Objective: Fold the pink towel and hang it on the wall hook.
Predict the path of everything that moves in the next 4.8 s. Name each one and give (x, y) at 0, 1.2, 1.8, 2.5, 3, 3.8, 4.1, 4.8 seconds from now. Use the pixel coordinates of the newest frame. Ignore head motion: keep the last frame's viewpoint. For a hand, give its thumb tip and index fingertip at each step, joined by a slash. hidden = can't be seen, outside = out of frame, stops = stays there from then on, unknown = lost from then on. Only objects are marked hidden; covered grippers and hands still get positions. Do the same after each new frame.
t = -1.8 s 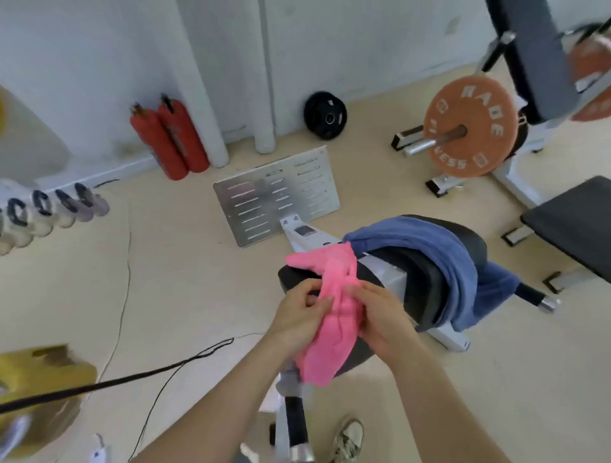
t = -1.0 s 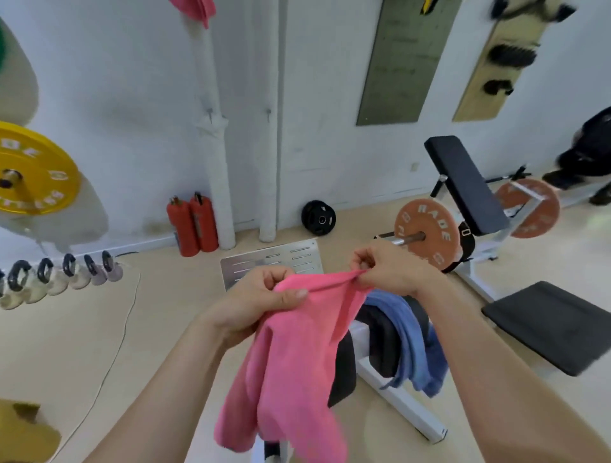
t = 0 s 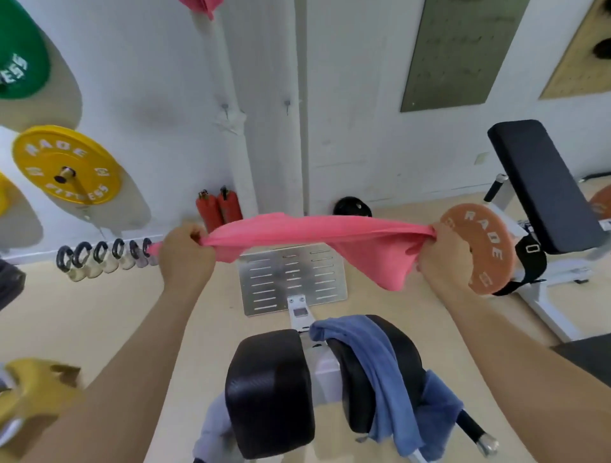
pink towel: (320, 234) (318, 349) (302, 327) (249, 265) (248, 255) (234, 253) (257, 252) (256, 261)
left hand: (197, 251)/(206, 242) (227, 379)/(223, 396) (240, 307)/(241, 308) (248, 227)/(253, 221) (244, 203)/(252, 199) (246, 207)/(256, 194) (226, 250)/(245, 232) (207, 251)/(212, 240)
right hand: (431, 242)/(421, 239) (405, 358)/(397, 352) (369, 298)/(360, 290) (251, 221)/(250, 219) (242, 211)/(238, 198) (241, 214)/(249, 207) (252, 208)/(258, 202) (323, 244)/(319, 240)

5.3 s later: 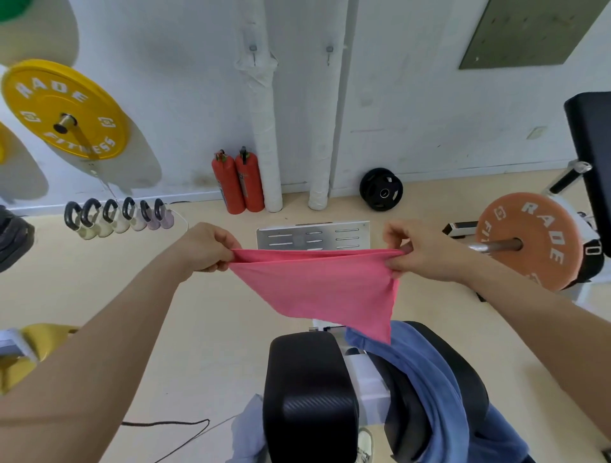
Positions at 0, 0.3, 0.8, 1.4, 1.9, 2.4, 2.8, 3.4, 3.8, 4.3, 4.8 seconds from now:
pink towel: (325, 286) (325, 281) (318, 268) (306, 373) (316, 405) (303, 421) (307, 430) (326, 378) (328, 381) (322, 353) (312, 366)
left hand: (228, 261)/(237, 258) (229, 252)/(239, 249) (239, 238)/(250, 228) (241, 423)/(260, 401) (247, 442)/(246, 429) (241, 459)/(237, 436) (266, 425)/(278, 393) (315, 335)/(317, 333) (315, 344)/(305, 340) (311, 301)/(301, 298) (284, 310)/(308, 296)
right hand: (392, 261)/(390, 249) (391, 260)/(345, 250) (394, 253)/(399, 251) (378, 413)/(391, 410) (394, 417)/(384, 431) (374, 433)/(372, 419) (337, 392)/(332, 395) (316, 332)/(309, 329) (320, 341)/(330, 320) (353, 364)/(343, 326) (362, 340)/(372, 336)

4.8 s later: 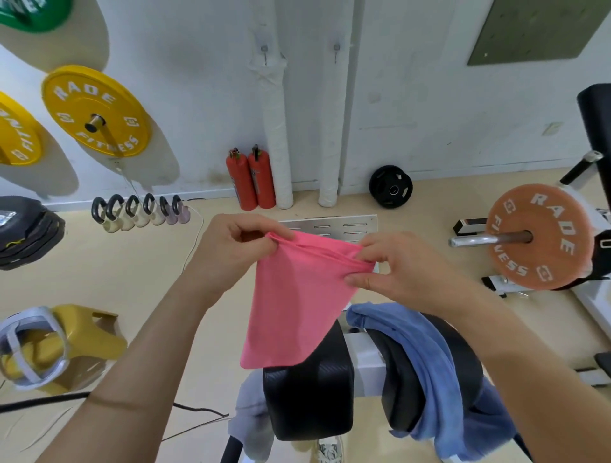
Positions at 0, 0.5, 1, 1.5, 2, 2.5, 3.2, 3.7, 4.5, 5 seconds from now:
pink towel: (298, 296) (317, 290) (315, 236) (318, 375) (315, 379) (319, 366) (307, 365) (308, 377) (309, 389) (307, 389)
left hand: (273, 246)/(294, 233) (277, 247)/(289, 243) (272, 239)/(281, 229) (287, 436)/(295, 439) (292, 408)/(303, 394) (292, 335)/(287, 342) (283, 364)/(276, 344) (290, 402)/(284, 421) (305, 439)/(308, 427) (306, 453)/(309, 454)
right hand: (343, 276)/(354, 277) (343, 259)/(356, 262) (348, 245)/(352, 245) (362, 440)/(359, 439) (360, 395)/(353, 375) (335, 332)/(337, 333) (334, 362)/(347, 359) (327, 413)/(328, 413) outside/(312, 432) (320, 461)/outside

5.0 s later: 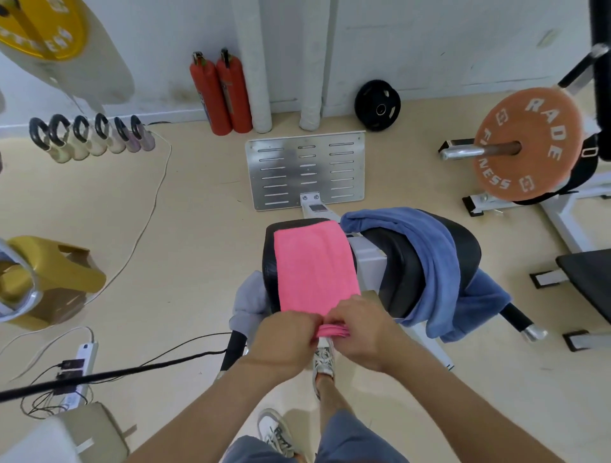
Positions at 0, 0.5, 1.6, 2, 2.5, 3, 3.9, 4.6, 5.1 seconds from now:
pink towel: (315, 272) (322, 293) (315, 269) (315, 250) (310, 250) (310, 252) (308, 232) (151, 160) outside
left hand: (317, 330)/(318, 332) (301, 279)/(299, 286) (300, 298)/(310, 285) (290, 254)/(294, 254) (288, 222)/(292, 225) (290, 224)/(282, 233) (281, 222)/(288, 217) (137, 178)/(126, 202) outside
right hand: (332, 334)/(333, 338) (331, 273)/(333, 271) (349, 303)/(349, 297) (340, 252)/(338, 250) (330, 220)/(331, 220) (325, 224)/(327, 225) (307, 207)/(307, 195) (160, 151)/(136, 114) outside

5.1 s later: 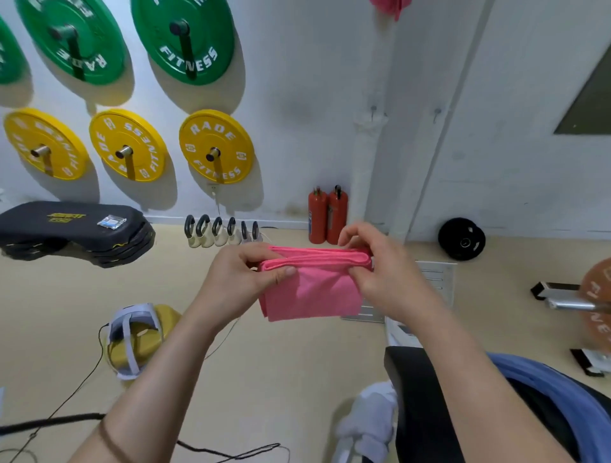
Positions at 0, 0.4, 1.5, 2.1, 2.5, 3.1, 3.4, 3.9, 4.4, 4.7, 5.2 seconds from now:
pink towel: (313, 284) (302, 269) (178, 159) (295, 80) (329, 57) (355, 29) (380, 21) outside outside outside outside
left hand: (296, 271)/(292, 267) (304, 246)/(305, 236) (217, 174)/(223, 142) (293, 86)/(299, 80) (326, 57)/(330, 63) (346, 24)/(351, 31) (370, 26)/(374, 29) outside outside outside outside
right hand: (351, 266)/(337, 248) (299, 249)/(305, 240) (214, 164)/(213, 154) (327, 96)/(330, 94) (350, 67)/(353, 67) (374, 42)/(379, 48) (391, 7)/(395, 14) outside outside outside outside

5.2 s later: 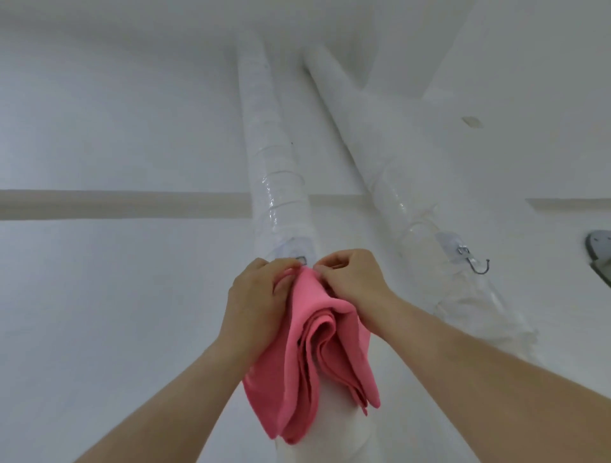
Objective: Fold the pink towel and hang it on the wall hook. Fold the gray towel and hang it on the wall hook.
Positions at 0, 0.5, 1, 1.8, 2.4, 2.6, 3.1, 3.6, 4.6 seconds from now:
pink towel: (310, 353) (312, 361) (305, 347) outside hidden hidden hidden hidden hidden
left hand: (290, 271)/(304, 258) (305, 310)/(315, 312) (273, 384)/(285, 352) unknown
right hand: (314, 272)/(310, 272) (329, 307)/(311, 303) (331, 335)/(313, 302) unknown

